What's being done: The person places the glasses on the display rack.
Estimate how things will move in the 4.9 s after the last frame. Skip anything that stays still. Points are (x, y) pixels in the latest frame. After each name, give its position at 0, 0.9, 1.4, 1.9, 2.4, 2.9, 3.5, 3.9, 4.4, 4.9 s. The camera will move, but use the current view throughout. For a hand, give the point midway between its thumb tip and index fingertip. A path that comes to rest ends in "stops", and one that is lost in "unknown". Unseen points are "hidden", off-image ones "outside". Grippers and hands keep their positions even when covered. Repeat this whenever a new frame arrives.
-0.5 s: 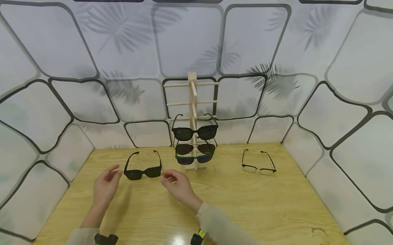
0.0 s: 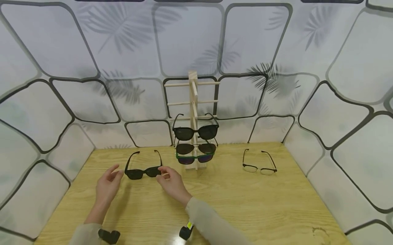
black thick-framed sunglasses: (144, 172) (144, 172) (145, 172) (143, 176) (141, 177) (136, 177) (132, 173) (131, 169) (133, 161) (138, 155)
left hand: (121, 167) (127, 167) (128, 168) (126, 171) (121, 172) (117, 172) (110, 169) (107, 164) (106, 155) (109, 148)
right hand: (158, 172) (158, 168) (158, 167) (158, 168) (157, 165) (153, 164) (152, 158) (151, 155) (154, 147) (162, 141)

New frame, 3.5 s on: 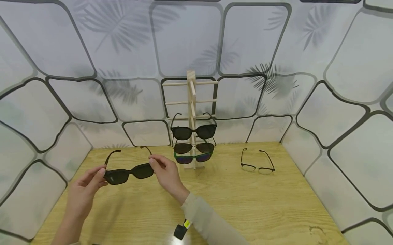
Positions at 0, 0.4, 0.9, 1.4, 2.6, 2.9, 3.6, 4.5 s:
black thick-framed sunglasses: (130, 173) (128, 169) (130, 161) (135, 155) (159, 143) (166, 142) (179, 137) (188, 130)
left hand: (107, 169) (104, 164) (103, 155) (106, 148) (130, 134) (137, 131) (151, 127) (161, 121)
right hand: (150, 158) (148, 155) (152, 147) (160, 141) (187, 132) (193, 129) (206, 125) (213, 118)

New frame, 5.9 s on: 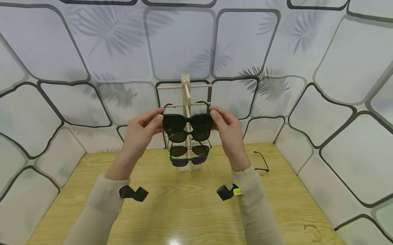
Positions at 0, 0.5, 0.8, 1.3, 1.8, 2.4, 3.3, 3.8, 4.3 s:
left hand: (164, 113) (164, 110) (165, 108) (164, 108) (164, 107) (164, 107) (165, 108) (160, 113) (180, 153)
right hand: (211, 110) (211, 108) (210, 106) (210, 106) (210, 106) (210, 105) (210, 106) (218, 108) (237, 130)

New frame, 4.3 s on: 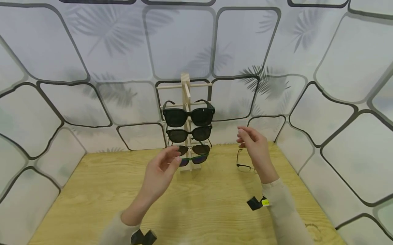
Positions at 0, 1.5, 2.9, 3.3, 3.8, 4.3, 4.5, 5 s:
thin-framed clear eyeglasses: (252, 168) (252, 168) (251, 170) (250, 170) (254, 167) (259, 160) (260, 156) (261, 146)
left hand: (181, 153) (238, 162) (239, 163) (238, 163) (240, 160) (245, 150) (245, 146) (246, 137)
right hand: (238, 129) (271, 164) (267, 168) (266, 168) (269, 164) (276, 156) (278, 153) (282, 142)

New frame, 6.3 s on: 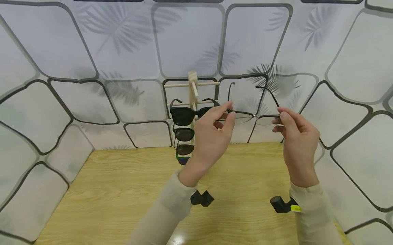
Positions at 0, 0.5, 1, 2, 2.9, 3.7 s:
thin-framed clear eyeglasses: (255, 117) (235, 106) (217, 99) (197, 94) stops
left hand: (233, 108) (212, 98) (193, 93) (173, 88) stops
right hand: (279, 110) (259, 97) (240, 91) (219, 86) (216, 86) (216, 87)

